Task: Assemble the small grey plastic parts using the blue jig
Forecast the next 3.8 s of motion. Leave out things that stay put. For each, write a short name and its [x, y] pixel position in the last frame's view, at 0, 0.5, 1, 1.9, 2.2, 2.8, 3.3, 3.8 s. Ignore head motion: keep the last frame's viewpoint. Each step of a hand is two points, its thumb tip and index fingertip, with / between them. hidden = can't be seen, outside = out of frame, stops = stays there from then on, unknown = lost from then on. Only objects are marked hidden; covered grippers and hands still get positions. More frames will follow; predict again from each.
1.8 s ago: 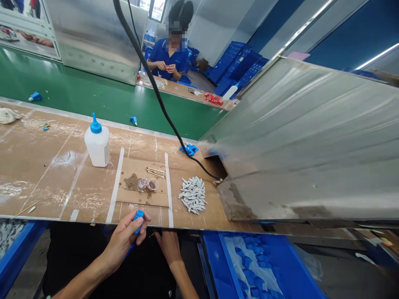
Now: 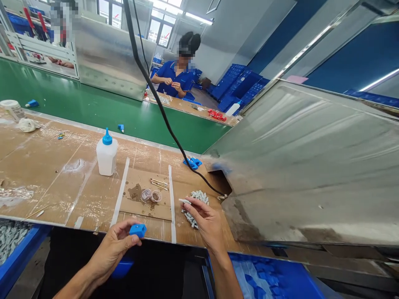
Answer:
blue plastic housing: [138, 230] [134, 231] [129, 226] [123, 223] [127, 223] [130, 220] [124, 226] [128, 237]
small grey plastic part: [185, 202] [173, 201] [176, 195] [149, 195] [150, 194] [142, 220] [134, 230] [138, 242]
left hand: [140, 235]/[141, 224] [136, 232]/[137, 225] [132, 226]/[135, 227] [125, 219]/[126, 223] [127, 219]/[130, 222] [131, 217]/[134, 219] [125, 228]/[128, 219] [128, 243]/[134, 235]
right hand: [186, 205]/[184, 199] [176, 203]/[172, 198] [178, 196]/[179, 196] [150, 194]/[147, 194] [153, 194]/[151, 193] [148, 219]/[147, 219] [137, 235]/[135, 230] [142, 248]/[140, 242]

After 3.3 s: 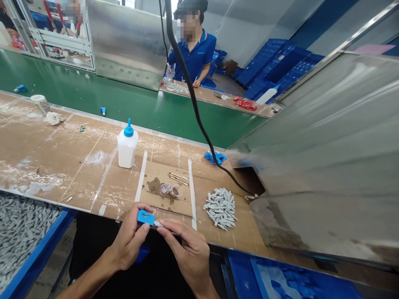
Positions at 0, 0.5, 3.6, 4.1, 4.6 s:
blue plastic housing: [146, 218] [151, 229] hidden hidden hidden
small grey plastic part: [157, 223] [163, 236] hidden hidden hidden
left hand: [147, 220]/[150, 211] [152, 235]/[157, 228] unknown
right hand: [160, 228]/[159, 224] [166, 242]/[165, 237] unknown

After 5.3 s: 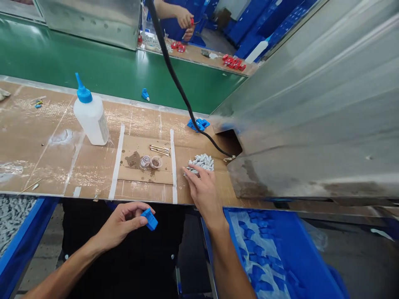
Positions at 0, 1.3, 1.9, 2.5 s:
blue plastic housing: [150, 219] [134, 196] [128, 190] [133, 192]
small grey plastic part: hidden [150, 163] [150, 163] [142, 189]
left hand: [149, 217]/[154, 215] [130, 196]/[138, 188] [127, 189]/[133, 191] [133, 190]/[139, 191]
right hand: [189, 177]/[182, 169] [155, 162]/[152, 158] [155, 165]/[152, 160] [149, 192]/[145, 186]

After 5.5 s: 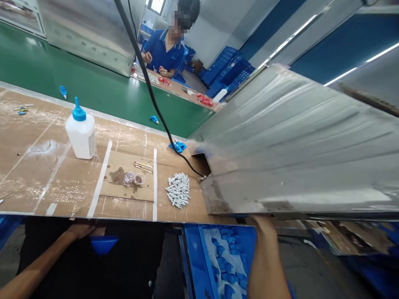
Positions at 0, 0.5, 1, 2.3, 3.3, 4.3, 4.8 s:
blue plastic housing: hidden hidden [163, 251] [121, 230] [113, 216] [102, 205] [103, 208]
small grey plastic part: hidden hidden hidden [167, 192] [134, 179] [130, 187] [114, 206]

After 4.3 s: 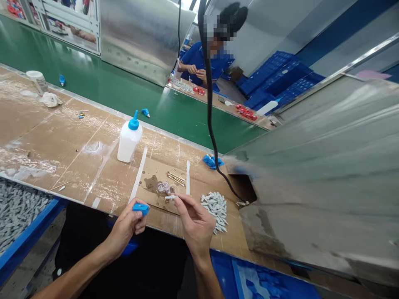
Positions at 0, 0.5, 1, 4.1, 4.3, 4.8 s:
blue plastic housing: [141, 208] [142, 211] [142, 225] hidden hidden hidden
small grey plastic part: [170, 197] [155, 214] [152, 230] hidden hidden hidden
blue plastic housing: hidden hidden hidden [173, 240] [159, 226] [158, 234]
left hand: [144, 210]/[144, 210] [146, 215]/[146, 212] [144, 229]/[148, 226] [174, 248]/[178, 231] [158, 226]/[163, 226] [168, 239]/[160, 241]
right hand: [175, 200]/[173, 195] [160, 217]/[157, 212] [155, 236]/[153, 231] [178, 250]/[182, 241] [198, 216]/[196, 207] [203, 197]/[199, 191]

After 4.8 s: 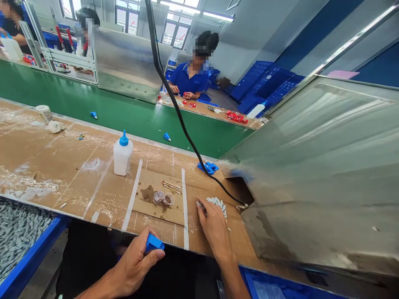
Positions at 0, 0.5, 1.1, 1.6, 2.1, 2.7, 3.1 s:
blue plastic housing: [154, 243] [151, 243] [145, 234] [142, 232] [138, 220] [139, 215] [141, 216]
small grey plastic part: hidden [200, 206] [176, 202] [169, 197] [160, 196] [166, 199] [154, 214]
left hand: [162, 247]/[157, 251] [160, 247]/[163, 234] [141, 229]/[154, 229] [145, 239]/[148, 227] [136, 219]/[139, 228] [139, 210]/[144, 212] [140, 214]/[145, 215]
right hand: [199, 205]/[197, 200] [198, 206]/[199, 202] [180, 204]/[181, 198] [172, 200]/[172, 194] [165, 197]/[160, 192] [170, 201]/[170, 196] [159, 217]/[158, 212]

